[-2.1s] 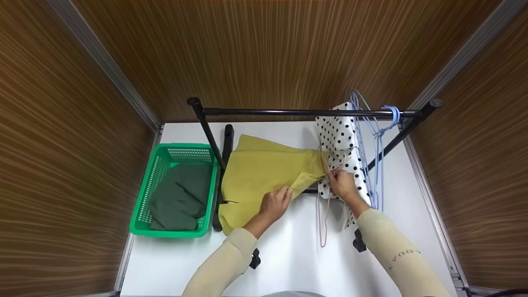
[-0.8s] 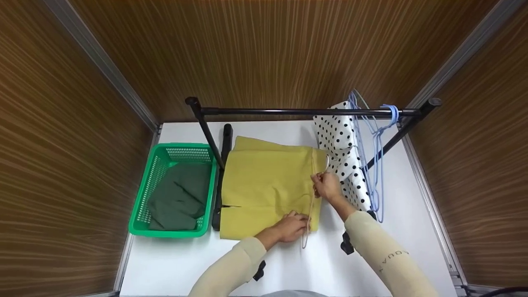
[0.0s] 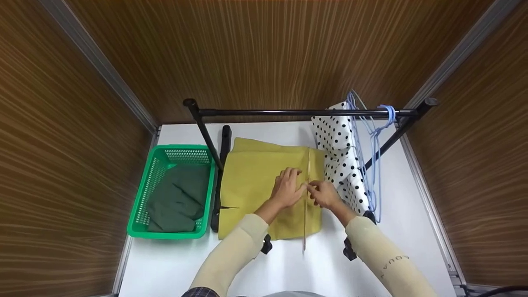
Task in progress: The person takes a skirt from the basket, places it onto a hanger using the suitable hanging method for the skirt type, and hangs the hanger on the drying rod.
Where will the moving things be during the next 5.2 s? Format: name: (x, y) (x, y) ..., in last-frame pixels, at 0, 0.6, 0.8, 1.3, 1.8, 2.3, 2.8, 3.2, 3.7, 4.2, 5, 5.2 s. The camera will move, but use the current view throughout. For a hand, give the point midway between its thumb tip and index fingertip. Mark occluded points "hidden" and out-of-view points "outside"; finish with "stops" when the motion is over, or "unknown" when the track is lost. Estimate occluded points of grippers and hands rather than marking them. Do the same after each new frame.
mustard yellow skirt: (269, 187) (270, 188) (270, 190) (270, 188) (267, 186) (267, 186) (266, 185) (267, 186) (270, 189) (275, 195) stops
pink wire hanger: (307, 191) (302, 191) (303, 191) (297, 190) (290, 189) (285, 191) (284, 193) (278, 192) (276, 192) (273, 191) (278, 188) (282, 183)
left hand: (308, 176) (308, 177) (309, 178) (306, 177) (297, 181) (290, 179) (288, 184) (284, 183) (280, 182) (277, 180) (283, 177) (285, 173)
right hand: (310, 185) (327, 203) (322, 203) (319, 187) (315, 184) (315, 190) (312, 188) (317, 189) (322, 189) (328, 194) (309, 198) (295, 202)

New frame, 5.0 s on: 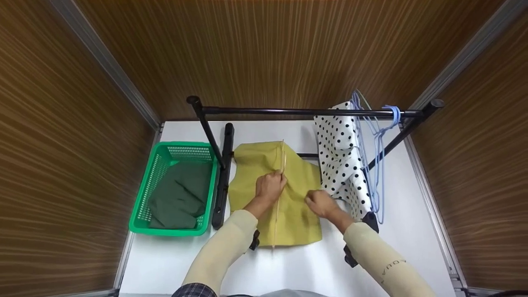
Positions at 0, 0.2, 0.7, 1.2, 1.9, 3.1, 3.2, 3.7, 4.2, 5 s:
mustard yellow skirt: (277, 195) (280, 191) (283, 189) (281, 188) (288, 177) (318, 166) (319, 165) (318, 164) (317, 165) (325, 165)
pink wire hanger: (280, 186) (284, 182) (288, 180) (293, 178) (304, 167) (338, 152) (337, 152) (338, 152) (335, 150) (349, 149)
left hand: (286, 175) (288, 172) (290, 166) (282, 170) (228, 193) (207, 221) stops
right hand: (311, 197) (297, 201) (293, 197) (299, 192) (313, 185) (342, 167) (341, 170) (342, 168) (342, 152) (356, 152)

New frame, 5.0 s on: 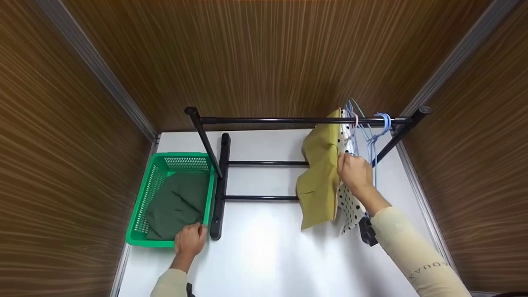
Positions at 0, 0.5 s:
pink wire hanger: (342, 156) (354, 156)
right hand: (349, 158) (368, 157)

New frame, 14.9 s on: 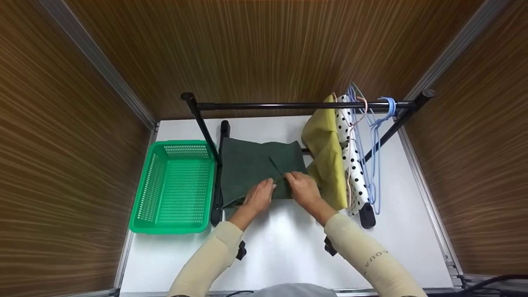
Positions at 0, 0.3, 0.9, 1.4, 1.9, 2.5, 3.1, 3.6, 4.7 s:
dark green skirt: (262, 171) (263, 171) (266, 172) (279, 173) (280, 175) (280, 175) (281, 177) (281, 174) (277, 175)
left hand: (278, 185) (284, 188) (283, 181) (286, 172) (283, 171) (277, 162) (266, 164) (256, 158) (243, 165)
right hand: (294, 177) (294, 179) (293, 182) (290, 171) (294, 173) (296, 163) (307, 163) (317, 159) (322, 168)

